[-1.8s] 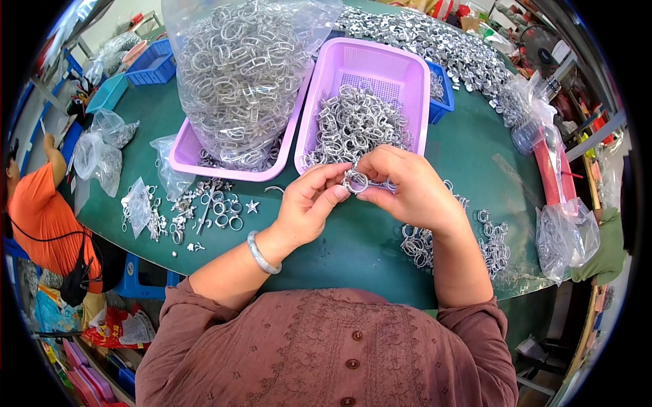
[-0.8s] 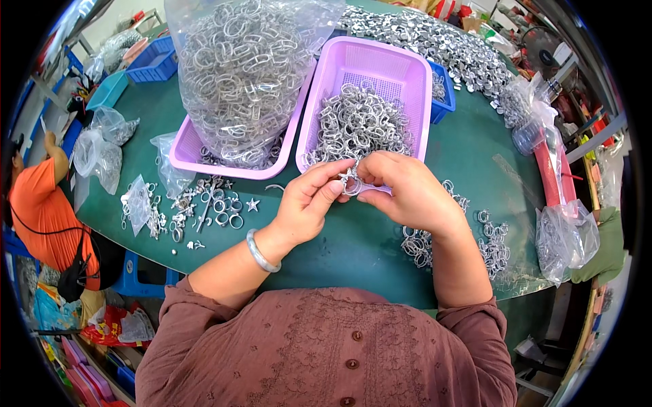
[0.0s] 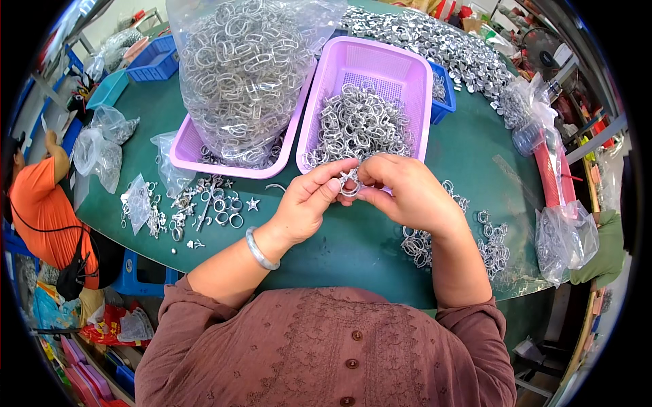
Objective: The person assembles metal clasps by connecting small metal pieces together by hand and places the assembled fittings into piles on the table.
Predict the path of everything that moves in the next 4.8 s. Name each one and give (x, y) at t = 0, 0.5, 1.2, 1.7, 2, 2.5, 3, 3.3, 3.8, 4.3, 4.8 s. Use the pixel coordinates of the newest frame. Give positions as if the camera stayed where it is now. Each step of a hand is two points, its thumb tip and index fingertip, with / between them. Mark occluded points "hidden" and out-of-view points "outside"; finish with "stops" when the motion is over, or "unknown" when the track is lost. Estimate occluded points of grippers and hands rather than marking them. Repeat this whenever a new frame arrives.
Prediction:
silver ring clasp with star: (348, 183) (347, 183) (342, 178) (352, 185) (364, 149) (347, 80) hidden hidden hidden hidden hidden
left hand: (337, 181)/(352, 162) (333, 176)/(354, 163) (331, 175)/(355, 185) (337, 175)/(357, 187) (352, 133)/(363, 140) (356, 81)/(345, 61) (360, 87)/(356, 68) (319, 144)/(325, 129) (315, 165)/(326, 147) (344, 222)/(353, 212) (350, 243)/(362, 230)
right hand: (366, 192)/(373, 183) (367, 189)/(371, 182) (364, 185)/(366, 180) (421, 166)/(420, 158) (454, 243)/(456, 231) (444, 265)/(449, 254) (441, 265)/(446, 253) (431, 402)/(424, 389) (440, 392)/(424, 382) (437, 207)/(427, 200) (445, 220)/(441, 214)

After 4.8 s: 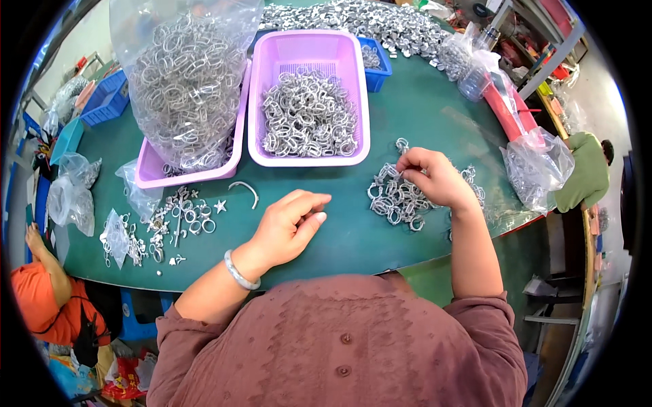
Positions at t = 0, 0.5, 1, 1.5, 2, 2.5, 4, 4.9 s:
silver ring clasp with star: (397, 173) (328, 205) (327, 199) (321, 194) (323, 197) (340, 202) hidden hidden
silver ring clasp with star: hidden hidden hidden hidden hidden hidden (440, 156) (324, 189)
left hand: (321, 217)/(328, 201) (323, 213)/(328, 191) (320, 209)/(318, 189) (314, 201)/(310, 194) (314, 200)/(313, 187) (321, 221)/(321, 188) (319, 216)/(324, 204) (312, 198)/(316, 176)
right hand: (409, 174)/(403, 169) (347, 210)/(341, 192) (340, 205)/(332, 185) (335, 200)/(333, 190) (338, 197)/(331, 190) (356, 201)/(353, 194) (445, 157)/(445, 154) (339, 182)/(334, 182)

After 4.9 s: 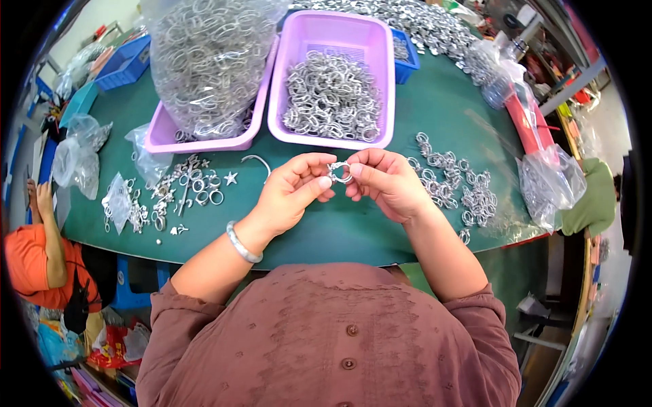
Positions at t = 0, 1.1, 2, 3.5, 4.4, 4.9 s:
right hand: (357, 166)/(350, 166) (348, 175)/(340, 176) (347, 180)/(339, 180) (345, 189)/(347, 170) stops

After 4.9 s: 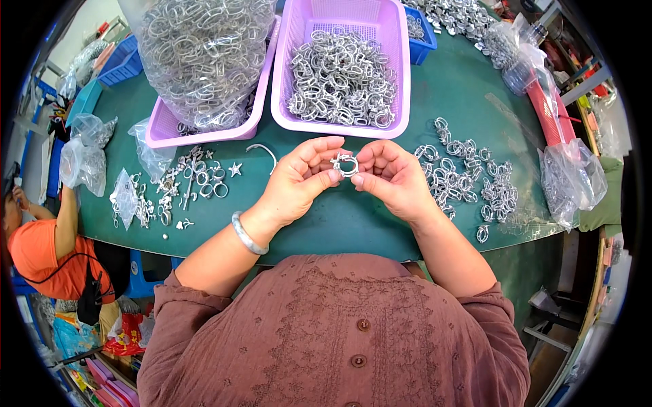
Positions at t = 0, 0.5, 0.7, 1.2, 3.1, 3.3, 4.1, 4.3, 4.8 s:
left hand: (338, 173)/(341, 143) (338, 172)/(341, 142) (338, 172)/(341, 143) (337, 172)/(342, 143) (342, 177)/(347, 160) (344, 178)/(349, 160) (346, 186)/(348, 164) stops
right hand: (357, 179)/(360, 159) (356, 178)/(360, 160) (356, 178)/(359, 161) (356, 179)/(359, 162) (356, 177)/(352, 167) stops

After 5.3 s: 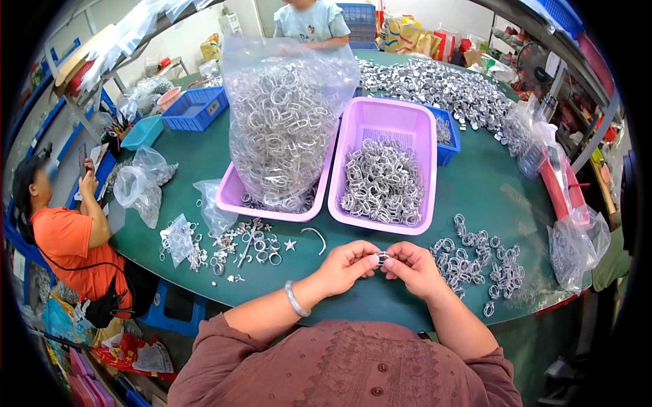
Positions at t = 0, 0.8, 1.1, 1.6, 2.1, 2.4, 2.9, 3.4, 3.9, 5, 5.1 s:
silver ring clasp with star: (382, 258) (381, 254) (380, 254) (380, 253) (380, 253) (379, 252) (378, 255) (378, 252) (391, 167) hidden hidden
left hand: (375, 259)/(382, 255) (373, 254)/(378, 248) (371, 252)/(376, 248) (369, 249)/(377, 246) (367, 248)/(376, 249) (367, 249)/(376, 246) (370, 258)/(376, 242) (370, 255)/(375, 230) (381, 161)/(381, 155) unknown
right hand: (388, 262)/(385, 257) (388, 258)/(384, 254) (388, 259)/(383, 255) (392, 254)/(383, 252) (394, 252)/(383, 253) (391, 255)/(381, 253) (387, 263)/(382, 249) (387, 261)/(385, 243) (381, 264)/(379, 256) (374, 262)/(373, 253) (374, 263)/(372, 253)

